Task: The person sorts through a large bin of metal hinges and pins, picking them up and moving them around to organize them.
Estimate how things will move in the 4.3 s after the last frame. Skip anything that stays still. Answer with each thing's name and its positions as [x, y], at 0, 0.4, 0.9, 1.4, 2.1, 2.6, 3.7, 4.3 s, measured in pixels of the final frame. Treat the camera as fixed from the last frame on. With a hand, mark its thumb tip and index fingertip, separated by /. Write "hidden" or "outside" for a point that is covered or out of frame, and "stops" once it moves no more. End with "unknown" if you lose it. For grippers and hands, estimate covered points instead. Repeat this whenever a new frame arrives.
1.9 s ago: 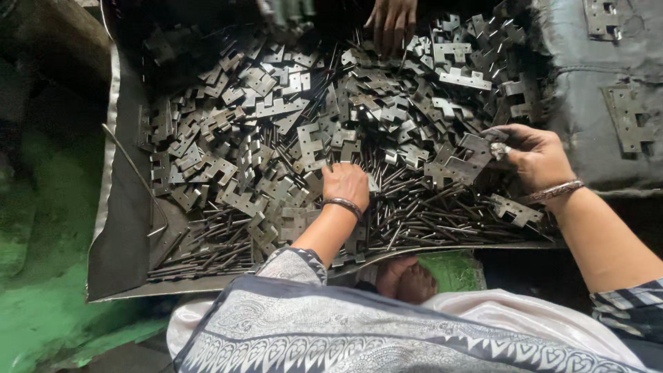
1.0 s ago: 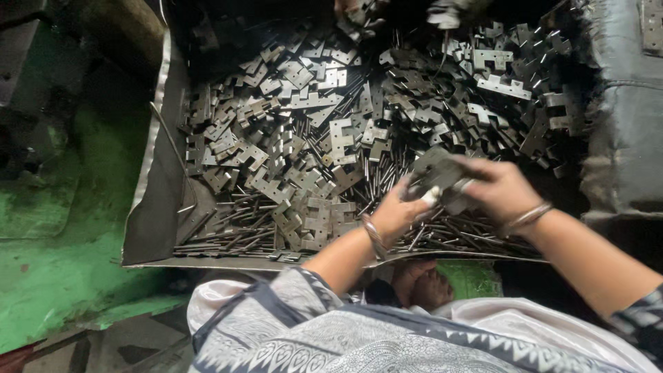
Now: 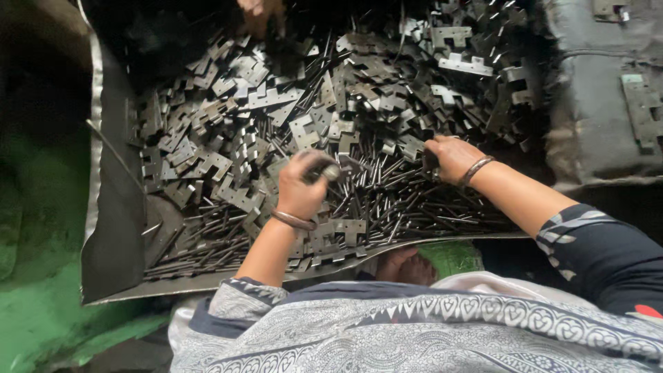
notched steel hinge leaf: [416, 148] [412, 145] [459, 157] [477, 138] [405, 171] outside [643, 116] hidden
notched steel hinge leaf: [316, 169] [277, 137] [351, 170] [322, 169] [388, 169] [659, 96] [636, 118] hidden
notched steel hinge leaf: hidden hidden hidden hidden hidden hidden [525, 134] [512, 138]
notched steel hinge leaf: hidden hidden hidden [302, 139] [302, 139] [304, 135] [445, 188] [444, 198]
left hand: [326, 175]/[327, 164] [290, 139]/[290, 126] [351, 177]/[339, 167] [327, 173]/[323, 160] [382, 171]/[389, 163] [310, 161]/[310, 154] [425, 192]/[437, 181] [431, 200]/[446, 190]
right hand: [440, 168]/[428, 152] [441, 175]/[420, 154] [472, 158]/[466, 150] [499, 157]/[492, 128] [417, 191]/[408, 156] [659, 113]/outside [528, 141]/[541, 110] [519, 140]/[514, 120]

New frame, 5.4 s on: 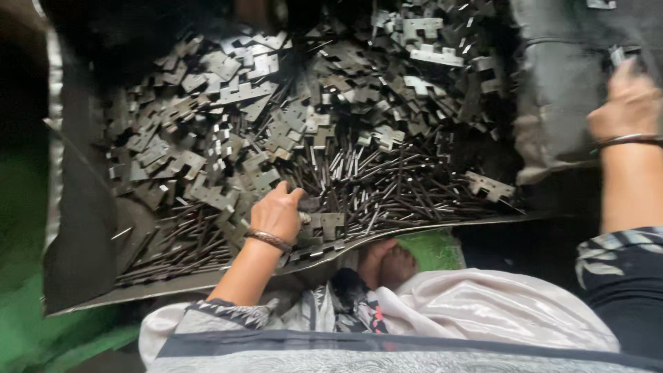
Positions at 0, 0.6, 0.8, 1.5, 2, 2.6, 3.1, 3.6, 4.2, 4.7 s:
notched steel hinge leaf: [625, 60] [613, 104] [613, 104] hidden hidden hidden hidden hidden hidden hidden
notched steel hinge leaf: [620, 60] [607, 105] [607, 105] hidden hidden hidden hidden hidden hidden hidden
notched steel hinge leaf: [302, 203] [343, 164] [276, 159] [363, 190] [366, 194] [366, 183] [452, 130] [508, 119] [600, 100] hidden
notched steel hinge leaf: hidden [374, 148] [385, 151] [431, 166] [376, 180] [374, 180] [461, 129] [516, 118] [605, 99] hidden
notched steel hinge leaf: hidden hidden hidden [384, 186] [384, 186] [384, 186] [384, 186] [384, 186] [381, 171] [462, 149]
notched steel hinge leaf: hidden hidden hidden hidden hidden hidden hidden [293, 195] [337, 180] [270, 163]
left hand: [294, 209]/[301, 195] [316, 181]/[316, 160] [286, 184]/[279, 144] [360, 205]/[354, 196] [344, 168]/[368, 161] [356, 157]/[377, 156] [375, 196]/[369, 169] [314, 201]/[302, 198] [334, 195]/[325, 183] [287, 155]/[288, 149]
right hand: [598, 117]/[603, 99] [398, 160]/[382, 152] [410, 171]/[387, 155] [448, 162]/[443, 135] [398, 187]/[377, 150] [395, 227]/[375, 187] [501, 148]/[493, 132] unknown

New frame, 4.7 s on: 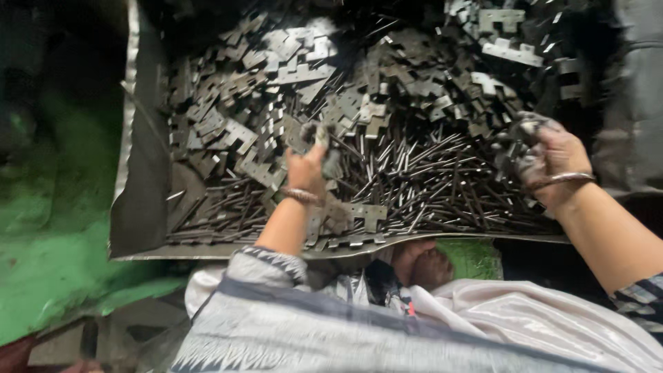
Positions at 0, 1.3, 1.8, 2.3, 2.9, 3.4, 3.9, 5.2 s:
notched steel hinge leaf: [518, 148] outside hidden hidden hidden hidden hidden hidden
notched steel hinge leaf: [311, 145] outside hidden hidden hidden hidden hidden hidden
notched steel hinge leaf: hidden hidden [425, 91] [467, 156] [470, 162] [438, 157] hidden hidden
notched steel hinge leaf: hidden [341, 170] [356, 159] [373, 182] [327, 173] [423, 150] hidden hidden
left hand: [328, 138]/[330, 133] [344, 176]/[347, 170] [360, 152]/[347, 155] [368, 197]/[363, 186] [329, 155]/[334, 149] [396, 195]/[396, 169] [293, 217]/[281, 199] [358, 177]/[355, 170]
right hand: [522, 131]/[519, 114] [455, 113]/[453, 73] [452, 102]/[453, 97] [489, 147]/[492, 138] [490, 178]/[479, 150] [465, 163]/[459, 132] [598, 113]/[607, 76] [480, 175]/[472, 157]

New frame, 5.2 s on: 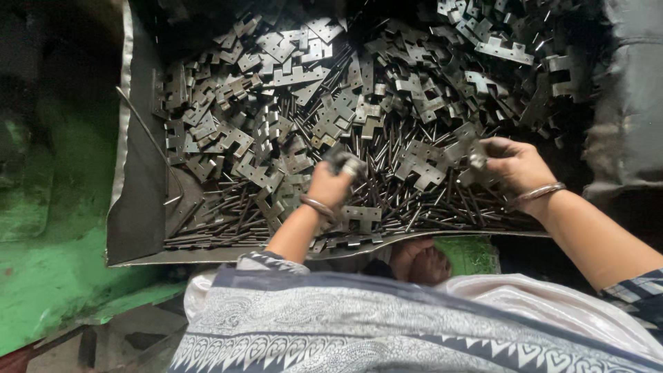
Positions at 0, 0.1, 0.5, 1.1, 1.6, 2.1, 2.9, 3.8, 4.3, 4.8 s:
notched steel hinge leaf: [468, 155] [467, 154] [400, 183] outside outside hidden hidden hidden hidden hidden
notched steel hinge leaf: [342, 164] [319, 165] [388, 181] outside outside hidden hidden hidden hidden hidden
notched steel hinge leaf: hidden hidden hidden [422, 155] [421, 149] [469, 150] [492, 147] [461, 150] [450, 171] outside
notched steel hinge leaf: hidden hidden hidden [285, 164] [318, 131] [375, 183] [361, 161] [345, 167] [439, 174] outside
left hand: [357, 170]/[354, 164] [333, 154]/[332, 148] [376, 158]/[402, 153] [310, 210]/[295, 183] [296, 124]/[302, 116] [364, 195]/[364, 183] [367, 162]/[362, 153] [355, 162]/[358, 153] [391, 195]/[381, 166] [309, 172]/[297, 153]
right hand: [479, 168]/[471, 149] [476, 156]/[472, 142] [413, 206]/[396, 164] [648, 105]/outside [418, 171]/[392, 141] [469, 164]/[455, 141] [495, 145]/[491, 128] [470, 161]/[466, 129] [469, 182]/[454, 148] [656, 91]/outside

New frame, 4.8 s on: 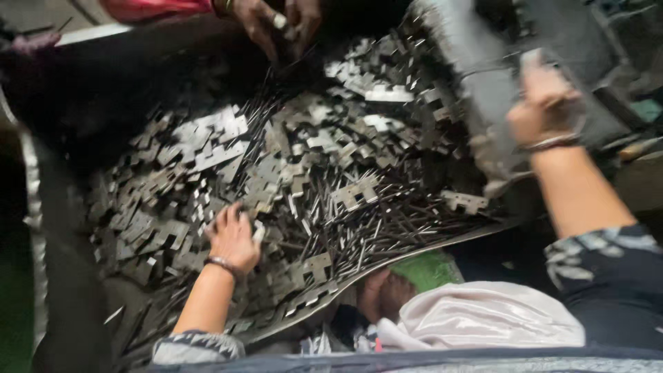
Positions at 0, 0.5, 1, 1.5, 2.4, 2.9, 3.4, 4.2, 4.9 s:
notched steel hinge leaf: [541, 70] [579, 90] [579, 90] hidden hidden hidden hidden hidden hidden
notched steel hinge leaf: [534, 70] [573, 93] [573, 93] hidden hidden hidden hidden hidden hidden
notched steel hinge leaf: [355, 193] [355, 193] [398, 174] [401, 178] [378, 204] [574, 76] hidden hidden hidden
notched steel hinge leaf: hidden [272, 193] [344, 222] [356, 213] [381, 200] [574, 76] hidden hidden hidden
notched steel hinge leaf: hidden hidden hidden hidden hidden hidden [242, 218] [292, 227] [345, 227]
notched steel hinge leaf: hidden hidden hidden hidden hidden [320, 252] [313, 259] [417, 174] [353, 225]
left hand: [260, 232]/[245, 216] [301, 176]/[296, 174] [340, 224]/[337, 217] [350, 220]/[348, 195] [348, 257]/[325, 228] [260, 276]/[249, 269] [246, 205]/[253, 200] [292, 246]/[288, 236] [352, 232]/[344, 214]
right hand: [528, 99]/[533, 57] [403, 175]/[368, 159] [418, 178]/[407, 157] [423, 181]/[412, 167] [404, 202]/[392, 180] [570, 100]/[573, 69] [351, 260]/[324, 249] [414, 161]/[408, 157] [374, 228]/[336, 196]

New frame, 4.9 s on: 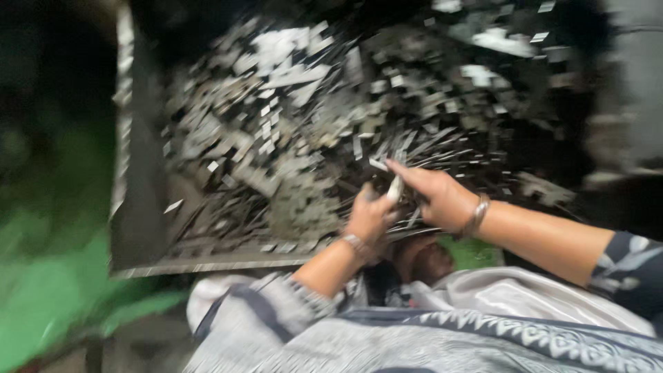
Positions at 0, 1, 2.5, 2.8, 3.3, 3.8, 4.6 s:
notched steel hinge leaf: [392, 189] outside hidden hidden hidden hidden hidden
notched steel hinge leaf: [402, 189] outside hidden hidden hidden hidden hidden
notched steel hinge leaf: hidden [420, 90] [428, 160] [424, 170] [533, 138] outside hidden
notched steel hinge leaf: hidden hidden [376, 183] [410, 171] [518, 140] outside hidden
notched steel hinge leaf: hidden hidden hidden hidden [296, 176] [364, 179] [297, 161]
left hand: [399, 195]/[391, 177] [328, 241]/[331, 225] [379, 176]/[393, 165] [411, 195]/[400, 170] [291, 194]/[307, 180] [362, 184]/[368, 171] [320, 178]/[319, 155]
right hand: [422, 196]/[391, 154] [434, 118]/[427, 104] [446, 177]/[437, 156] [431, 187]/[415, 157] [634, 103]/[646, 76] [453, 125]/[452, 76] [445, 105]/[437, 55]

